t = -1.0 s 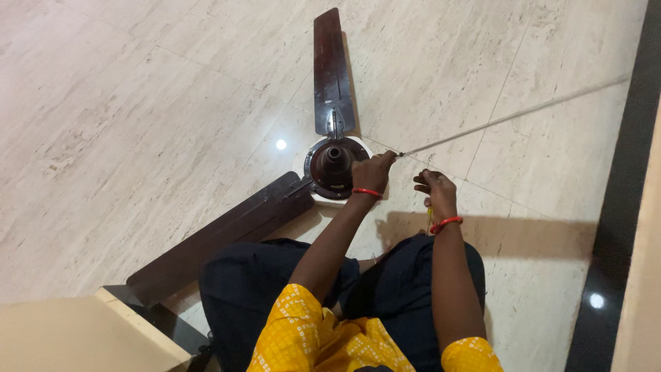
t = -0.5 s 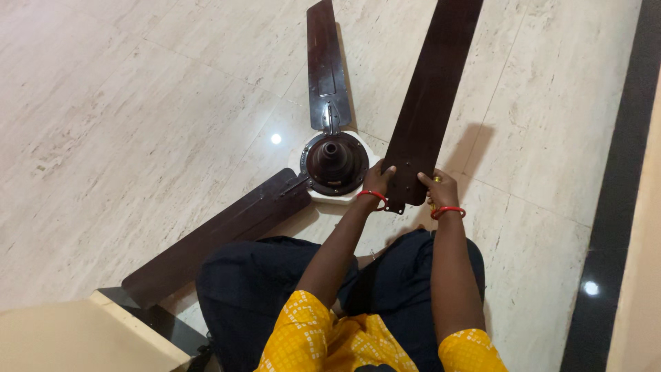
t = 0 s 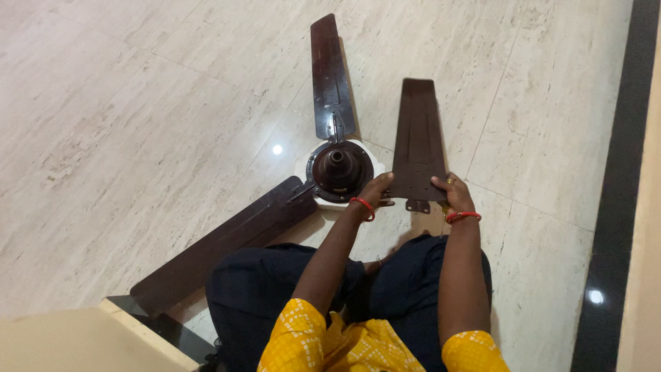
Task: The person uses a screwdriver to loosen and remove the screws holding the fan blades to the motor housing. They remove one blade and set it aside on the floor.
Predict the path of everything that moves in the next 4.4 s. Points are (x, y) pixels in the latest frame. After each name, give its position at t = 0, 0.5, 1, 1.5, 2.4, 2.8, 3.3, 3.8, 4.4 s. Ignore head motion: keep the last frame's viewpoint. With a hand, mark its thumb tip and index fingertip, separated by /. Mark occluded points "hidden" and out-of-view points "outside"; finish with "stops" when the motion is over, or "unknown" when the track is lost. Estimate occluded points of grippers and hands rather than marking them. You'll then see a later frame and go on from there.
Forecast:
single dark brown fan blade: (419, 143) (485, 145) (483, 157) (481, 173) (470, 167) stops
brown ceiling fan motor with two blades: (340, 170) (340, 170) (340, 170) (340, 170) (332, 169) (326, 173) (331, 173) (325, 172) (317, 170)
white foam packing base: (340, 179) (340, 179) (340, 179) (340, 179) (324, 173) (318, 178) (323, 179) (320, 177) (312, 174)
small yellow screwdriver: (445, 210) (490, 229) (493, 236) hidden hidden (381, 186) hidden hidden hidden
left hand: (392, 176)/(396, 175) (311, 197)/(303, 184) (316, 214)/(292, 188) (311, 221)/(287, 195) (310, 217)/(286, 194) (309, 217)/(284, 194) (300, 206)/(281, 181) (324, 205)/(306, 197) (303, 195)/(291, 177)
right hand: (433, 177)/(435, 172) (488, 186)/(490, 183) (485, 195)/(492, 195) (485, 223)/(493, 232) (370, 187)/(373, 158) (369, 194)/(375, 163) (367, 203)/(381, 175) (373, 205)/(374, 185) (356, 217)/(357, 201)

